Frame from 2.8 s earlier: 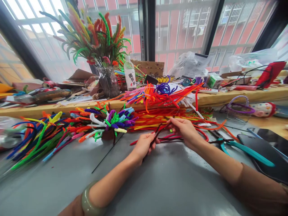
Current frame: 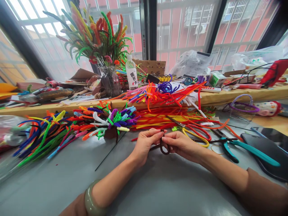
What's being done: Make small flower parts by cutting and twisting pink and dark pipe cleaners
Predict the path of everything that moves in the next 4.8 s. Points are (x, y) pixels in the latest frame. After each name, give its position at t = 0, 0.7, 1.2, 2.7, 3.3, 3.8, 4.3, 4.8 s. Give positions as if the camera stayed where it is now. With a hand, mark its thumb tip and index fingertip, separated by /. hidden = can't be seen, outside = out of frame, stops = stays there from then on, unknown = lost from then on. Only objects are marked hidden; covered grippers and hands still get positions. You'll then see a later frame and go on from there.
dark brown pipe cleaner: (163, 146) (160, 135) (159, 134) (167, 135) (163, 133) (162, 136) (157, 129) (151, 125)
scissors with red and yellow handles: (191, 133) (191, 133) (191, 133) (191, 133) (191, 133) (191, 133) (189, 132) (189, 123)
left hand: (164, 132)/(166, 133) (155, 127)/(155, 128) (155, 126)/(153, 124) (169, 135)/(172, 144) (166, 137)/(168, 144) (167, 140)/(170, 148) (160, 132)/(162, 136) (155, 128)/(157, 129)
right hand: (163, 139)/(165, 148) (163, 131)/(156, 137) (164, 132)/(158, 139) (170, 129)/(164, 130) (166, 130)/(163, 132) (166, 133)/(163, 135) (195, 130)/(198, 131) (189, 126)/(193, 120)

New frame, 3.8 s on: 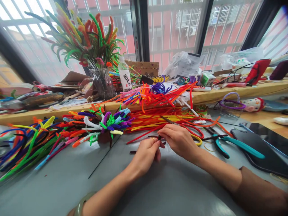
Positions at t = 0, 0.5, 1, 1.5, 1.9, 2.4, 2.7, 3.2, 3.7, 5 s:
dark brown pipe cleaner: (157, 137) (151, 130) (145, 127) (139, 122) (140, 121) (149, 124) (153, 126) (152, 126) (147, 125) (156, 132)
scissors with red and yellow handles: (191, 131) (183, 131) (182, 123) (170, 148) (169, 148) (169, 146) (169, 145) (186, 129) (196, 127) (196, 127)
left hand: (161, 141)/(164, 149) (154, 133)/(157, 137) (149, 130)/(151, 131) (142, 126)/(145, 126) (144, 128)/(144, 125) (150, 133)/(152, 133) (154, 135)/(156, 139) (154, 132)/(158, 136) (151, 129)/(153, 132) (156, 132)/(156, 136)
right hand: (160, 134)/(157, 136) (189, 129)/(191, 129) (182, 125)/(186, 120) (165, 139)/(166, 157) (164, 137)/(168, 162) (167, 130)/(166, 153) (168, 129)/(167, 154) (175, 129)/(186, 138) unknown

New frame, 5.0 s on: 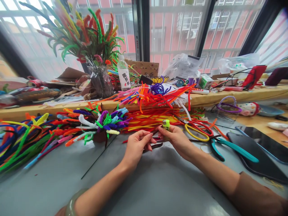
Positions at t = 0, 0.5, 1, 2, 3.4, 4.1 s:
dark brown pipe cleaner: (153, 133) (149, 128) (150, 127) (152, 130) (150, 129) (149, 129)
lime green lighter: (166, 125) (170, 126) (168, 131) (165, 134) stops
left hand: (153, 133)/(152, 136) (153, 134)/(150, 135) (151, 133)/(149, 135) (151, 132)/(150, 140) (148, 133)/(146, 135) (148, 134)/(146, 135)
right hand: (159, 128)/(158, 130) (171, 116)/(164, 130) (166, 123)/(169, 136) (163, 123)/(167, 141) (163, 126)/(165, 142) (163, 126)/(165, 142)

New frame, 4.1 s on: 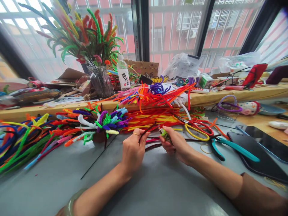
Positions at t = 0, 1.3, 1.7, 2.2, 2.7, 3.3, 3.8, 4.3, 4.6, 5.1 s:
dark brown pipe cleaner: (148, 129) (147, 126) (148, 129) (150, 131) (156, 135) stops
short dark pipe cleaner piece: (153, 129) (153, 129) (154, 138) (162, 150) stops
lime green lighter: (165, 134) (167, 129) (167, 129) (174, 128) (167, 135) stops
left hand: (148, 134)/(145, 134) (148, 129)/(145, 136) (150, 132)/(148, 137) (152, 136)/(153, 137) (154, 140)/(156, 139) (153, 141)/(155, 140) (152, 138)/(154, 138) (154, 136)/(155, 138) (156, 137)/(156, 140) (156, 138)/(156, 141)
right hand: (163, 126)/(165, 141) (157, 132)/(157, 130) (160, 136)/(167, 140) (171, 117)/(173, 135) (164, 125)/(167, 140) (164, 125)/(167, 141) (164, 126)/(167, 140) (163, 127)/(166, 142) (164, 124)/(167, 141) (163, 127)/(165, 142)

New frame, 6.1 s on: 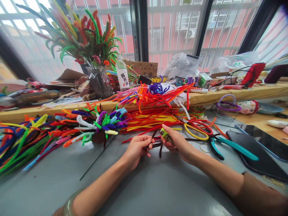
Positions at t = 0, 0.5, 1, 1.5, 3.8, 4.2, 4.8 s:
lime green lighter: (165, 134) (165, 135) (176, 129) hidden (188, 137) stops
long dark pipe cleaner: hidden hidden hidden hidden (137, 162) (145, 155) (145, 155)
right hand: (162, 125)/(164, 142) (162, 127)/(164, 142) (171, 121)/(172, 123) (164, 128)/(165, 134) (166, 144)/(166, 143) (165, 138)/(163, 134) (162, 133)/(160, 136)

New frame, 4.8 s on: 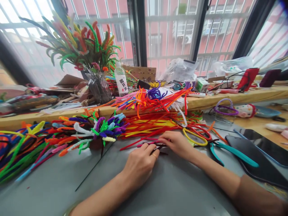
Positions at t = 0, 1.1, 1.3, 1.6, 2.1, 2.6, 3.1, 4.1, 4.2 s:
long pink pipe cleaner: (136, 143) (146, 142) (156, 143) (157, 138) (162, 125) (161, 127) (165, 134) (151, 133) (151, 138)
short pink pipe cleaner pieces: (146, 143) (135, 152) (126, 147) (149, 142) (144, 138) (144, 138) (147, 143) (145, 145) (145, 145)
left hand: (153, 155)/(159, 150) (156, 155)/(160, 146) (149, 148)/(152, 139) (148, 146)/(148, 152) (142, 143)/(142, 138) (140, 143)/(141, 140) (141, 143)/(142, 145) (139, 137)/(139, 137) (139, 137)/(139, 137)
right hand: (160, 139)/(159, 142) (159, 141)/(159, 142) (159, 145)/(160, 148) (166, 137)/(165, 140) (169, 129)/(168, 137) (167, 137)/(163, 139) (163, 134)/(159, 134) (158, 137)/(156, 137) (154, 142)/(152, 141)

